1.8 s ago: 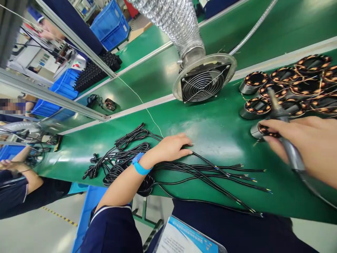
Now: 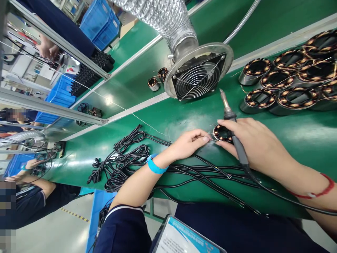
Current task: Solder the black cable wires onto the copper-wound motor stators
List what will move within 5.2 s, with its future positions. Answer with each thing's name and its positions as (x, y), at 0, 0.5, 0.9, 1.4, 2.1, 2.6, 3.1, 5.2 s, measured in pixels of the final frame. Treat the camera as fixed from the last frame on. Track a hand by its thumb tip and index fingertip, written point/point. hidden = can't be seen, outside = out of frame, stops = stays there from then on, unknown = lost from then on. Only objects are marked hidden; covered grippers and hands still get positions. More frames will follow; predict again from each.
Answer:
soldering iron: (236, 138) (243, 140) (257, 147) (245, 143) (243, 143) (266, 141) (274, 164) (265, 163)
black power cable: (195, 155) (200, 155) (191, 142) (192, 145) (194, 146) (193, 133) (194, 133) (196, 131)
left hand: (210, 138)/(209, 140) (211, 165)/(213, 158) (209, 145)/(205, 148) (218, 148)/(200, 146) (214, 143)/(205, 149) (207, 133)/(206, 136) (206, 131)/(205, 135) (203, 129)/(205, 134)
right hand: (218, 139)/(217, 123) (227, 140)/(218, 123) (228, 146)/(224, 124) (213, 141)/(217, 119) (212, 142)/(216, 123) (238, 137)/(240, 116) (246, 165)/(247, 151) (234, 154)/(241, 151)

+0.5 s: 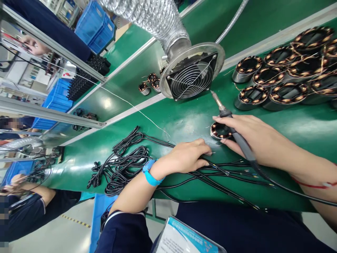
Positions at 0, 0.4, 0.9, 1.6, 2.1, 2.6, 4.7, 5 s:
soldering iron: (238, 137) (249, 143) (239, 140) (236, 140) (258, 137) (269, 159) (259, 158) (257, 146)
black power cable: (197, 154) (187, 141) (188, 144) (190, 145) (189, 133) (191, 132) (192, 130) (189, 133)
left hand: (209, 163)/(211, 156) (205, 143)/(201, 146) (213, 146)/(197, 145) (209, 141)/(202, 148) (203, 131)/(202, 134) (202, 130)/(201, 134) (199, 128)/(202, 133) (198, 129)/(199, 132)
right hand: (223, 138)/(213, 121) (223, 143)/(218, 122) (208, 139)/(211, 118) (207, 140)/(210, 121) (232, 134)/(233, 114) (242, 162)/(242, 148) (230, 151)/(236, 148) (231, 138)/(226, 120)

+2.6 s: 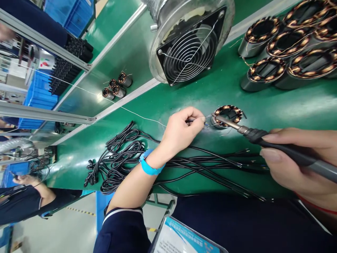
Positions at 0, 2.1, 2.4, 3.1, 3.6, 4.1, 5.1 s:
soldering iron: (284, 148) (278, 148) (279, 135) (252, 128) (250, 125) (257, 127) (282, 162)
black power cable: (190, 122) (191, 120) (187, 125) (186, 130) (189, 129) (189, 129) (192, 129)
right hand: (251, 152)/(250, 136) (238, 141)/(246, 137) (241, 126)/(235, 103) (220, 124)/(214, 104) (219, 123)/(213, 103) (225, 119)/(218, 101) (252, 153)/(250, 150)

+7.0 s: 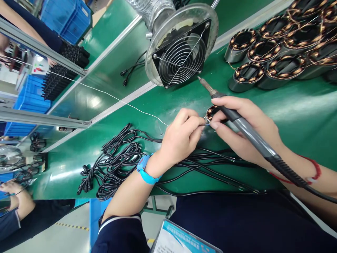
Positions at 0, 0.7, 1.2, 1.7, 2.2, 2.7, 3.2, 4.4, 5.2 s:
soldering iron: (241, 125) (237, 120) (240, 121) (234, 133) (272, 150) (269, 152) (267, 146) (240, 122) (235, 124)
copper-wound motor stator: (214, 115) (214, 115) (216, 115) (214, 117) (219, 115) (219, 115) (219, 115) (218, 117) (218, 122)
left hand: (202, 123)/(206, 125) (195, 125)/(199, 127) (196, 123)/(198, 125) (198, 124)/(201, 128) (197, 122)/(202, 126) (198, 122)/(203, 125) (199, 122)/(203, 124) (206, 124)/(201, 131) (205, 123)/(200, 128)
right hand: (214, 121)/(210, 101) (215, 116)/(205, 102) (217, 117)/(211, 98) (216, 125)/(205, 113) (240, 149)/(241, 137) (243, 151)/(240, 142) (237, 144)/(239, 138) (217, 123)/(209, 103) (214, 127)/(204, 108)

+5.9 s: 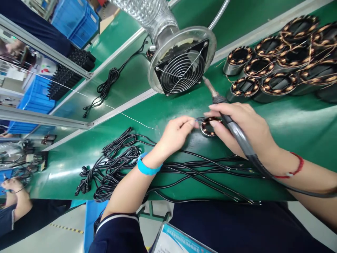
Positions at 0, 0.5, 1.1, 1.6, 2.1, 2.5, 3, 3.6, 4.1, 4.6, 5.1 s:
soldering iron: (232, 126) (251, 109) (232, 133) (227, 133) (231, 130) (230, 131) (230, 131) (217, 138) (212, 142) (223, 133) (228, 131)
copper-wound motor stator: (210, 126) (163, 106) stops
copper-wound motor stator: (243, 89) (231, 97) (208, 131) (210, 129) (212, 127) (211, 128) (211, 127) (207, 130) (206, 130) (211, 130) (214, 128)
black power cable: (182, 128) (155, 135) (157, 131) stops
left hand: (197, 120)/(198, 128) (157, 101)/(160, 110) (190, 119)/(192, 120) (190, 123)/(189, 129) (192, 140)/(189, 145) (194, 145)/(194, 152) (193, 131)/(193, 136) (198, 133)/(196, 138) (193, 135)/(189, 138) (202, 125)/(201, 132) (208, 137)/(206, 144)
right hand: (213, 122)/(206, 110) (228, 106)/(228, 90) (211, 134)/(205, 117) (207, 135)/(203, 119) (210, 134)/(207, 117) (210, 134)/(207, 117) (209, 133)/(206, 118) (205, 134)/(196, 132) (204, 139)/(191, 135) (206, 135)/(200, 120) (209, 133)/(204, 115)

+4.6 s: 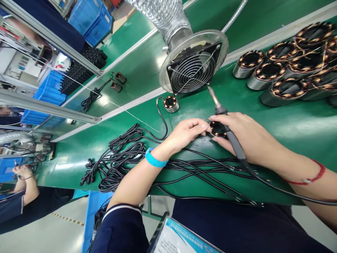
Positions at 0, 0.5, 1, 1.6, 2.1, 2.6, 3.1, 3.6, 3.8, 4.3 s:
soldering iron: (230, 134) (234, 131) (260, 125) (263, 126) (240, 135) (244, 135) (250, 144) (255, 151) (254, 151) (254, 147)
black power cable: (195, 152) (195, 152) (205, 149) (202, 138) (197, 147) (193, 136) (188, 125) stops
left hand: (209, 124)/(207, 131) (214, 136)/(212, 143) (213, 154)/(209, 156) (211, 140)/(205, 141) (214, 131)/(202, 120) (212, 134)/(203, 137) (199, 126)/(200, 128) stops
right hand: (213, 135)/(207, 120) (215, 132)/(211, 115) (235, 124)/(230, 104) (224, 126)/(228, 102) (207, 136)/(212, 112) (213, 132)/(215, 111) unknown

